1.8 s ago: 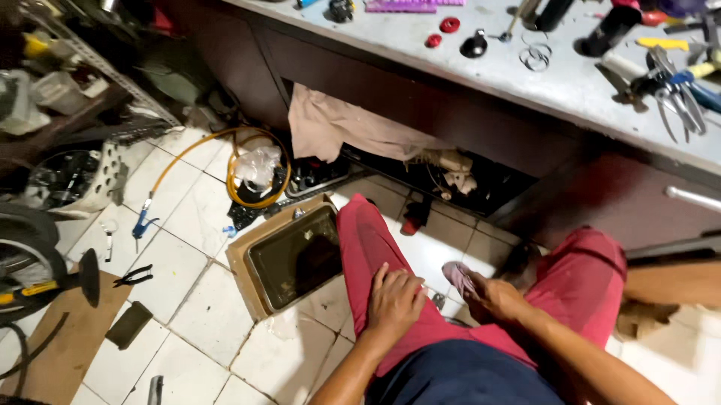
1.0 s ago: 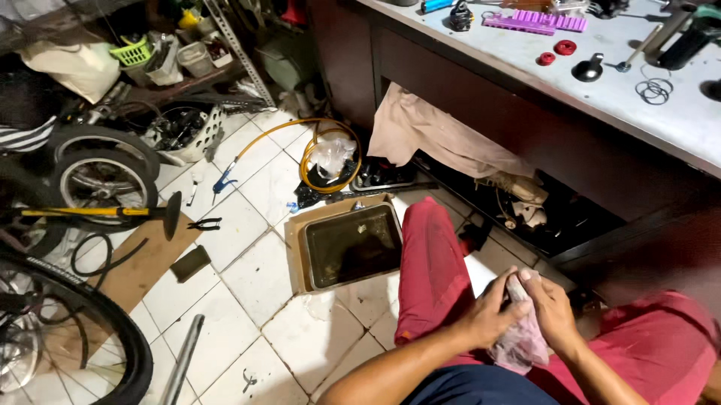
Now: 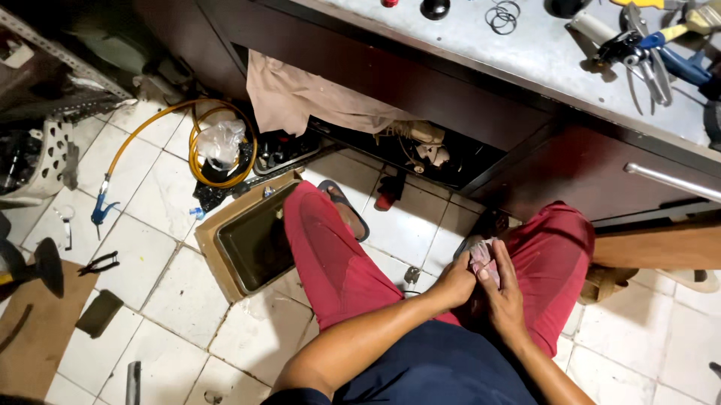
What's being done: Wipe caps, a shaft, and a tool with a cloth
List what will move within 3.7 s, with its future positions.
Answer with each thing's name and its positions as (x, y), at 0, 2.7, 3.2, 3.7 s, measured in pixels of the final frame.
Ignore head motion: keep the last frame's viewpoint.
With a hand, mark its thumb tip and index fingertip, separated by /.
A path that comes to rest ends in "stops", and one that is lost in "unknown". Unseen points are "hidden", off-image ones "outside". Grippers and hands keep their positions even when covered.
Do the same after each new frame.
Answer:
pink rag: (484, 261) hidden hidden (474, 220)
right hand: (482, 271)/(495, 244) outside outside (692, 264)/(679, 260)

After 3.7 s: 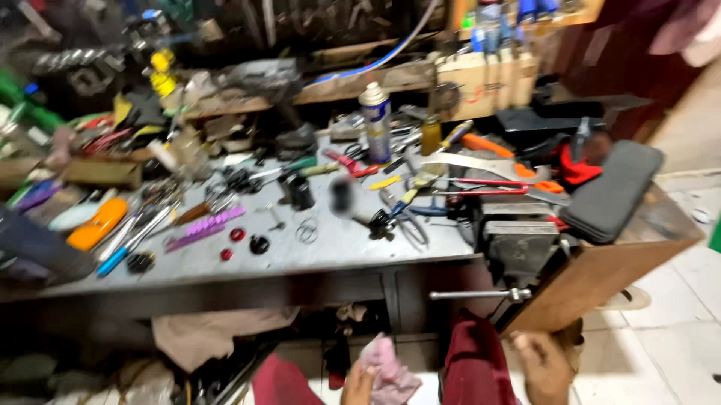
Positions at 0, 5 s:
pink rag: (388, 369) (535, 156)
left hand: (375, 371)/(377, 366) (170, 262)/(176, 244)
right hand: (531, 331)/(526, 331) (375, 329)/(364, 309)

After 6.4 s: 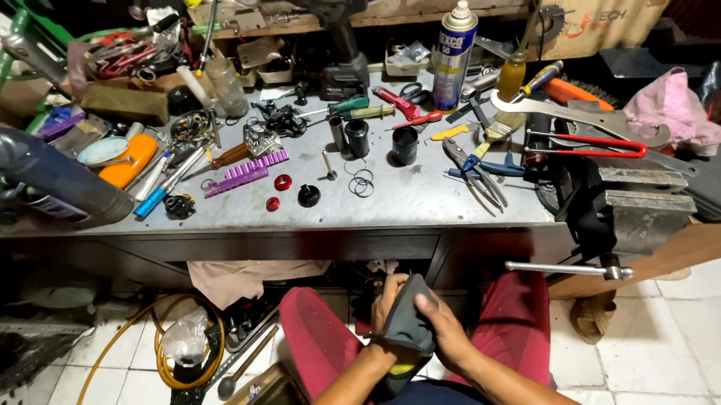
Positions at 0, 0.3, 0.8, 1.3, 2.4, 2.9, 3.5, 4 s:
grey and yellow cloth: (408, 326) (433, 318) (432, 289) (419, 350) (424, 283) (417, 318) (396, 309) (419, 302)
black and gold shock body with silver shaft: (418, 256) (417, 295) (377, 285) (395, 301) (356, 271) (361, 281) (375, 290) (389, 278)
left hand: (411, 287)/(414, 283) (425, 299)/(420, 282) (345, 266)/(358, 266) (381, 275)/(398, 282) (325, 255)/(339, 251) (329, 266)/(345, 262) (365, 287)/(380, 277) (382, 291)/(384, 265)
right hand: (415, 298)/(406, 290) (432, 281)/(426, 299) (402, 295)/(402, 287) (401, 310)/(395, 305) (422, 271)/(412, 257) (418, 278)/(403, 278) (389, 285)/(373, 259) (411, 272)/(397, 257)

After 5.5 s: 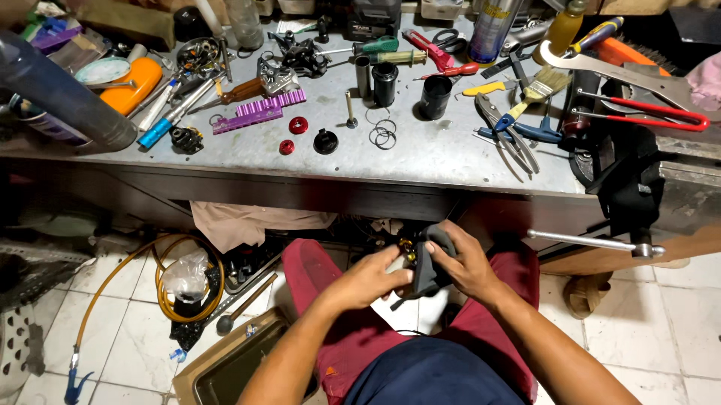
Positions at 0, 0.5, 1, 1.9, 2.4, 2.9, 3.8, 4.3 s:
grey and yellow cloth: (430, 261) (450, 240) (424, 271) (411, 259) (407, 243) (430, 264) (424, 259) (476, 318)
black and gold shock body with silver shaft: (403, 256) (404, 249) (402, 267) (384, 252) (384, 232) (360, 239) (377, 243) (399, 254)
left hand: (406, 269)/(399, 253) (401, 266)/(393, 246) (407, 269)/(401, 252) (400, 276)/(385, 267) (379, 249)/(385, 253) (357, 243)/(371, 243) (365, 243)/(390, 252) (403, 257)/(409, 247)
right hand: (425, 240)/(428, 236) (469, 207)/(452, 212) (423, 243)/(420, 245) (402, 244)/(401, 238) (416, 232)/(413, 223) (438, 225)/(424, 235) (411, 243)/(417, 238) (464, 308)/(474, 304)

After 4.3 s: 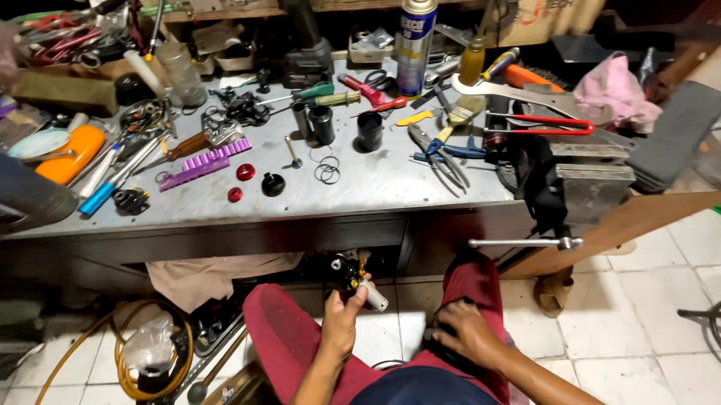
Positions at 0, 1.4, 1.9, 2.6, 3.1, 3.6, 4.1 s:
grey and yellow cloth: (448, 335) (412, 260) (426, 342) (456, 294) (434, 294) (467, 329) (474, 337)
black and gold shock body with silver shaft: (360, 285) (379, 279) (411, 301) (396, 275) (396, 273) (362, 277) (360, 278)
left hand: (363, 287)/(369, 277) (366, 268)/(379, 272) (392, 272)/(407, 281) (371, 249)/(401, 260) (358, 261)/(392, 262) (339, 266)/(370, 269) (336, 267)/(366, 268)
right hand: (436, 327)/(445, 322) (395, 290)/(397, 277) (413, 293)/(411, 294) (450, 267)/(451, 260) (417, 284)/(419, 263) (455, 309)/(455, 300) (455, 330)/(461, 326)

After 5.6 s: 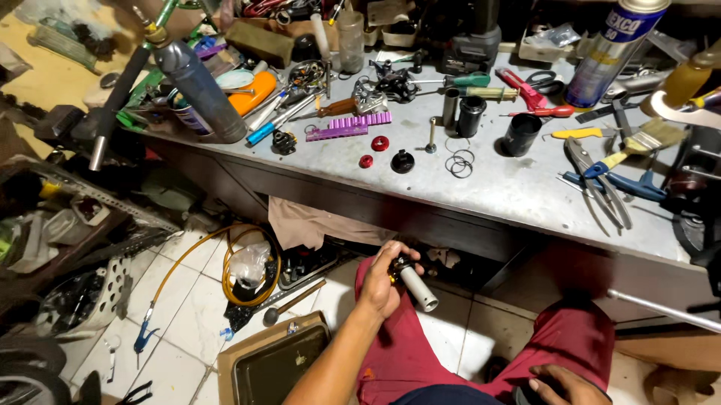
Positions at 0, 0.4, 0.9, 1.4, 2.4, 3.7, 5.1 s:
grey and yellow cloth: (539, 393) (537, 388) (548, 392) (559, 396) (507, 364) (521, 354) (531, 394)
black and gold shock body with silver shaft: (412, 282) (402, 258) (406, 178) (410, 89) (472, 316) (462, 315) (457, 315)
grey metal sleeve tube: (449, 108) (449, 108) (449, 108) (442, 96) (500, 313) (524, 312) (466, 278)
left hand: (397, 245)/(405, 251) (398, 220)/(401, 215) (441, 99)/(452, 74) (425, 113)/(421, 89) (503, 328)/(507, 288) (485, 320)/(486, 286) (459, 272)/(466, 267)

